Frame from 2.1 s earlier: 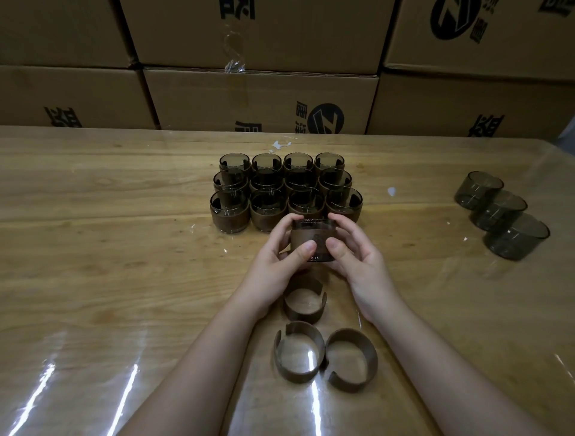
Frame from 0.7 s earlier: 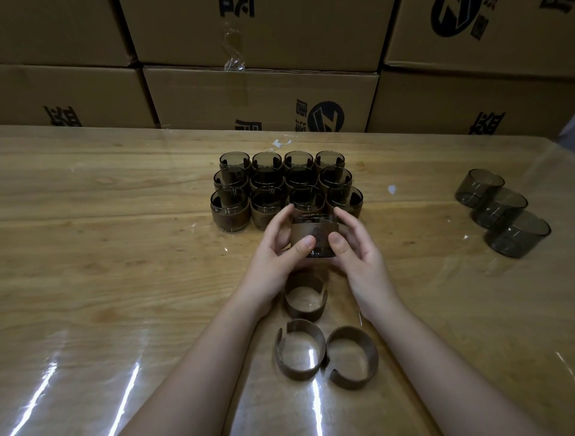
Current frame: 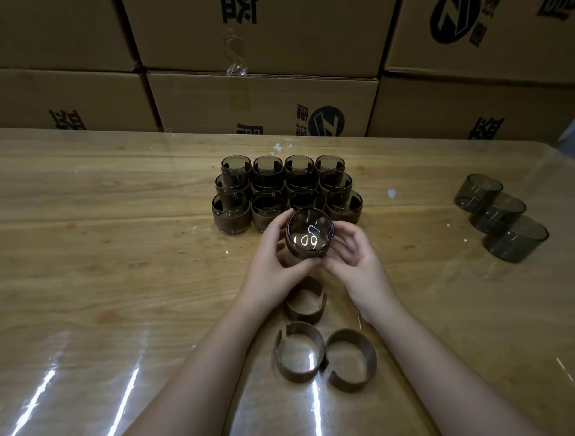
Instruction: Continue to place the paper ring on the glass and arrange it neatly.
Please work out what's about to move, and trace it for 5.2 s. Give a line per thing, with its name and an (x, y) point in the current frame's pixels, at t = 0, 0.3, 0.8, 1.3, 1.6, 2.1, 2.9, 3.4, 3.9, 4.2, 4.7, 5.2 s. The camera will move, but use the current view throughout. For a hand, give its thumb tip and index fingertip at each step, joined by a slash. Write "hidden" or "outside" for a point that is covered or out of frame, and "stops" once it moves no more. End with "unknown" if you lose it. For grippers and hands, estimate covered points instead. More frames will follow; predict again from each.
smoky glass with brown sleeve: (309, 234) (283, 236) (222, 240) (227, 238) stops
smoky glass cup: (516, 239) (516, 239) (516, 239) (516, 239) (516, 239) (516, 239) (516, 239) (516, 239) (516, 239) (525, 236) (338, 220) (305, 232)
left hand: (319, 260)/(297, 210) (296, 260)/(274, 214) (240, 255)/(219, 217) (240, 252)/(217, 211) (241, 251)/(219, 212) (239, 250)/(217, 213) (302, 251)/(307, 245) (321, 270)/(328, 268) (317, 265)/(325, 270) (316, 265)/(324, 273) (312, 247)/(303, 222) (294, 233)/(301, 228)
right hand: (319, 262)/(328, 226) (320, 256)/(326, 226) (321, 254)/(325, 232) (323, 255)/(326, 232) (324, 253)/(326, 233) (319, 258)/(312, 246) (309, 264)/(300, 263) (321, 265)/(309, 260) (431, 231)/(440, 220) (495, 240)/(510, 233) (348, 233)/(347, 227) (322, 250)/(329, 217)

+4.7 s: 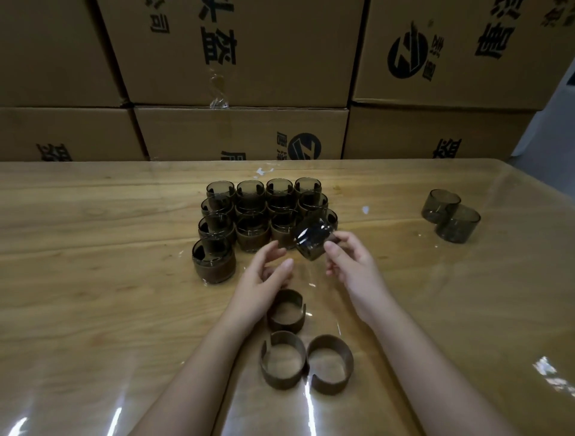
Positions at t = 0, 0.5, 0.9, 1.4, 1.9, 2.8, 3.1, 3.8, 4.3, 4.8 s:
smoky glass cup: (313, 236) (283, 248) (289, 253) (280, 247) (277, 249) (293, 256) (288, 253) (280, 250) (291, 262) (278, 249)
left hand: (291, 263)/(283, 240) (273, 250)/(281, 245) (275, 249)/(292, 256) (269, 246)/(283, 249) (277, 253)/(276, 246) (296, 272)/(281, 234) (290, 265)/(278, 234) (281, 253)/(266, 230) (284, 259)/(282, 237) (268, 242)/(278, 239)
right hand: (324, 247)/(322, 242) (301, 265)/(305, 234) (306, 258)/(300, 234) (301, 262)/(298, 233) (302, 262)/(294, 236) (304, 256)/(302, 227) (309, 255)/(299, 231) (307, 256)/(286, 261) (321, 242)/(294, 244) (304, 256)/(290, 238)

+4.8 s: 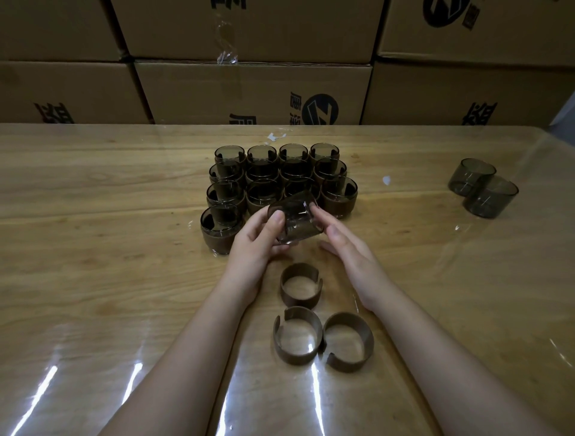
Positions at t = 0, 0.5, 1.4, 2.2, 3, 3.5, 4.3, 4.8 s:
smoky glass cup: (296, 218) (295, 214) (313, 227) (313, 230) (318, 229) (309, 237) (299, 237) (286, 218)
left hand: (284, 211)/(294, 208) (303, 230)/(272, 208) (306, 240)/(295, 203) (303, 232)/(298, 204) (318, 239)/(312, 201) (306, 231)/(309, 210) (306, 226)/(300, 210) (289, 220)/(281, 203)
right hand: (324, 227)/(307, 207) (316, 237)/(311, 207) (312, 243)/(326, 203) (311, 245)/(321, 218) (331, 223)/(317, 227) (304, 245)/(306, 219) (291, 255)/(302, 212) (291, 257)/(294, 239)

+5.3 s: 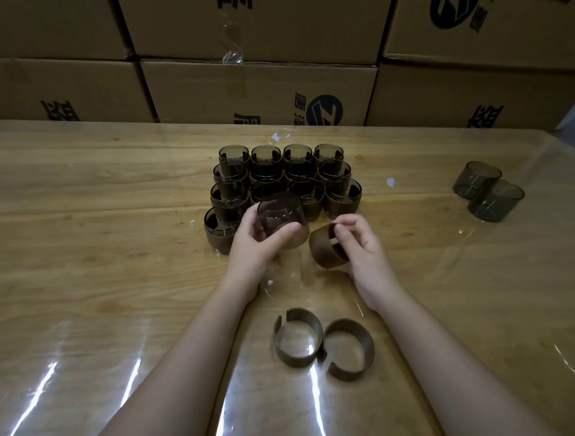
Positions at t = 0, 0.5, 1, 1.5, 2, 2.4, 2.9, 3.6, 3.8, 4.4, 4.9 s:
smoky glass cup: (283, 220) (297, 232) (308, 244) (306, 244) (306, 243) (307, 243) (300, 232) (304, 234) (304, 233) (298, 222) (325, 240)
brown paper ring: (330, 245) (346, 242) (334, 243) (319, 246) (311, 242) (308, 243) (301, 237) (304, 241) (305, 241) (298, 225) (330, 241)
left hand: (306, 229)/(284, 204) (323, 245)/(295, 205) (314, 238)/(315, 220) (324, 250)/(317, 211) (320, 250)/(318, 216) (322, 247)/(319, 217) (285, 212)/(302, 214) (287, 215)/(305, 210) (288, 216)/(303, 205) (280, 209)/(290, 209) (329, 265)/(317, 216)
right hand: (333, 225)/(327, 225) (343, 218)/(339, 221) (327, 228)/(328, 219) (319, 231)/(307, 217) (330, 226)/(311, 220) (333, 221)/(313, 222) (327, 219)/(308, 220) (331, 227)/(317, 210) (329, 229)/(319, 208) (308, 246)/(310, 218) (343, 220)/(337, 209)

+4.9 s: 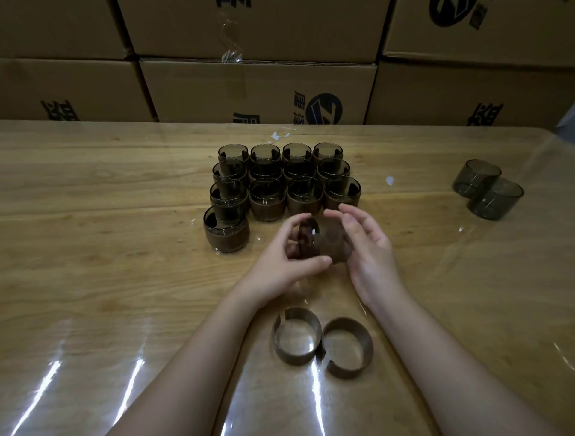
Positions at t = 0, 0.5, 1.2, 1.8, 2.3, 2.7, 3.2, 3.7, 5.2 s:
smoky glass cup: (323, 238) (316, 228) (315, 227) (315, 229) (315, 229) (314, 224) (301, 226) (285, 226) (268, 223)
brown paper ring: (329, 239) (316, 231) (314, 230) (314, 231) (314, 232) (314, 230) (300, 235) (292, 233) (267, 232)
left hand: (328, 263)/(315, 214) (323, 241)/(303, 202) (312, 239)/(304, 203) (312, 238)/(304, 205) (313, 238)/(305, 205) (314, 239)/(296, 197) (309, 250)/(299, 213) (292, 242)/(285, 224) (318, 260)/(320, 259)
right hand: (342, 219)/(336, 208) (327, 229)/(326, 205) (325, 229)/(324, 207) (326, 230)/(324, 209) (327, 229)/(324, 209) (325, 229)/(332, 198) (313, 246)/(316, 217) (314, 241)/(311, 224) (461, 187)/(463, 173)

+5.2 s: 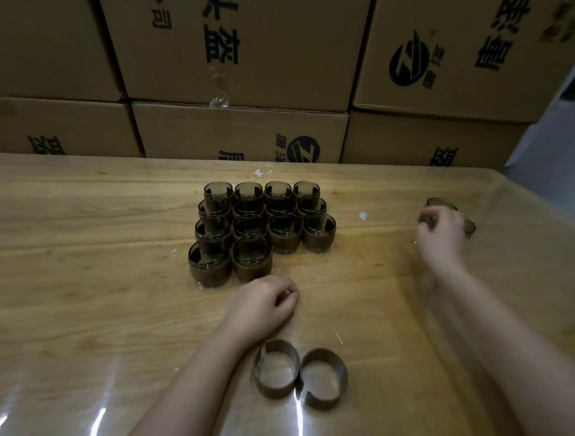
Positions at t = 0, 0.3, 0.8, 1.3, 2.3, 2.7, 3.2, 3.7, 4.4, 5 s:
smoky glass cup: (464, 229) (455, 228) (300, 252) (294, 264) (282, 255) (290, 257) (299, 267) (304, 273) (283, 255) (284, 259)
left hand: (297, 292)/(300, 291) (297, 291)/(299, 291) (297, 268)/(301, 255) (274, 250)/(302, 275) (284, 250)/(282, 255) (291, 265)/(280, 250) (306, 276)/(284, 251) (314, 286)/(295, 253) (283, 260)/(271, 239) (277, 256)/(278, 248)
right hand: (422, 224)/(424, 211) (439, 244)/(438, 243) (336, 254)/(313, 270) (328, 257)/(319, 256) (311, 271)/(301, 246) (329, 264)/(311, 251) (332, 266)/(320, 249) (315, 271)/(312, 239) (309, 274)/(302, 248) (298, 286)/(300, 245)

